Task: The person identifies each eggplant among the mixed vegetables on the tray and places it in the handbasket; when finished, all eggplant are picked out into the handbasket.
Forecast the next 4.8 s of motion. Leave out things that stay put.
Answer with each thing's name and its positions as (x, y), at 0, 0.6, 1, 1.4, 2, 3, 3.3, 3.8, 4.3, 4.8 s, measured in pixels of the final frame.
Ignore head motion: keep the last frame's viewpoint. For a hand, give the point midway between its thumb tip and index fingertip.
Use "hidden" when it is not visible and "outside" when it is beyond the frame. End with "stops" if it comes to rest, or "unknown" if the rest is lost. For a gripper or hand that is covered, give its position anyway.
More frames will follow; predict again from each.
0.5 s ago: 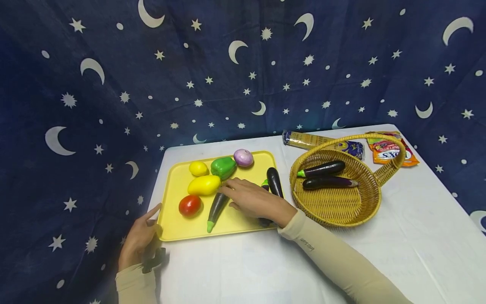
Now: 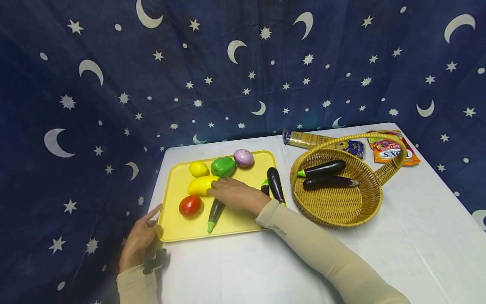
dark purple eggplant with green stem: (218, 209) (219, 208) (218, 208) (218, 208) (223, 202) (235, 197) (240, 196) (255, 196) (293, 196) (325, 184)
right hand: (217, 197) (217, 202) (216, 202) (220, 201) (227, 196) (240, 191) (245, 189) (264, 192) (301, 190) (337, 181)

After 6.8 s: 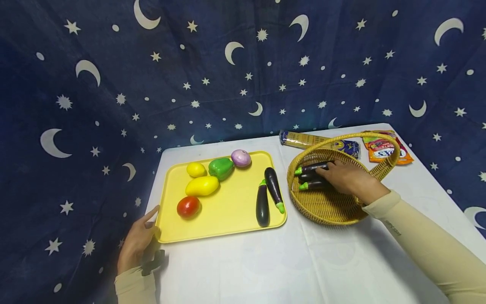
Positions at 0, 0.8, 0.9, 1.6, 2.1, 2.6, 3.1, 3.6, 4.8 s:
dark purple eggplant with green stem: (320, 183) (319, 187) (319, 187) (328, 195) stops
dark purple eggplant with green stem: (262, 204) (262, 204) (262, 204) (262, 204) (262, 204) (262, 204) (263, 191) (256, 193) (246, 203)
right hand: (328, 178) (325, 182) (326, 182) (326, 178) (309, 189) (262, 221) (255, 212) (250, 213) (239, 210)

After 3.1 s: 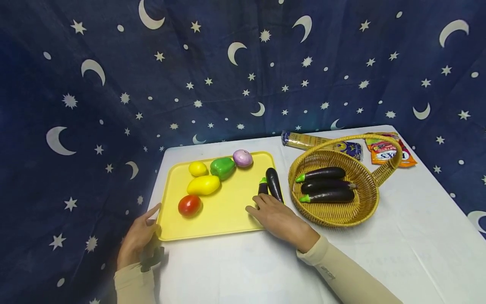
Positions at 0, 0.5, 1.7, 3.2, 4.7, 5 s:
dark purple eggplant with green stem: (263, 192) (257, 193) (244, 204) (321, 183) (334, 210) (326, 212)
right hand: (255, 212) (251, 213) (240, 210) (335, 184) (317, 204) (318, 211)

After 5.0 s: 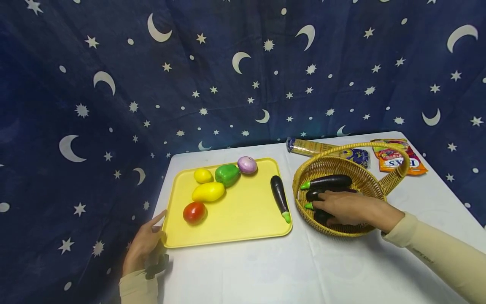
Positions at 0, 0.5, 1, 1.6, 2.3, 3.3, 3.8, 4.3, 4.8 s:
dark purple eggplant with green stem: (330, 220) (328, 222) (326, 220) (324, 219) (319, 217) stops
dark purple eggplant with green stem: (280, 198) (280, 198) (280, 198) (280, 198) hidden (274, 182) (265, 184) (262, 193) (273, 198)
right hand: (323, 219) (322, 218) (322, 212) (296, 201) (262, 182) (271, 184) (265, 189) (260, 185) (273, 191)

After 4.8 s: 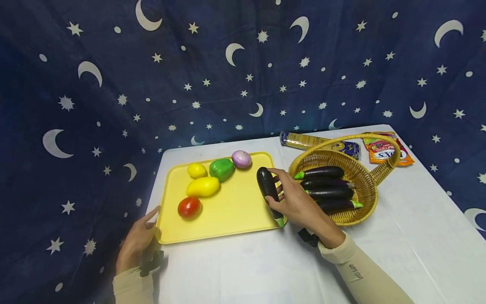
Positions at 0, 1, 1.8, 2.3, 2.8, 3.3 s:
dark purple eggplant with green stem: (270, 193) (326, 190) (331, 204) (333, 209) (332, 211) hidden
right hand: (269, 185) (323, 191) (330, 203) (335, 208) (334, 212) unknown

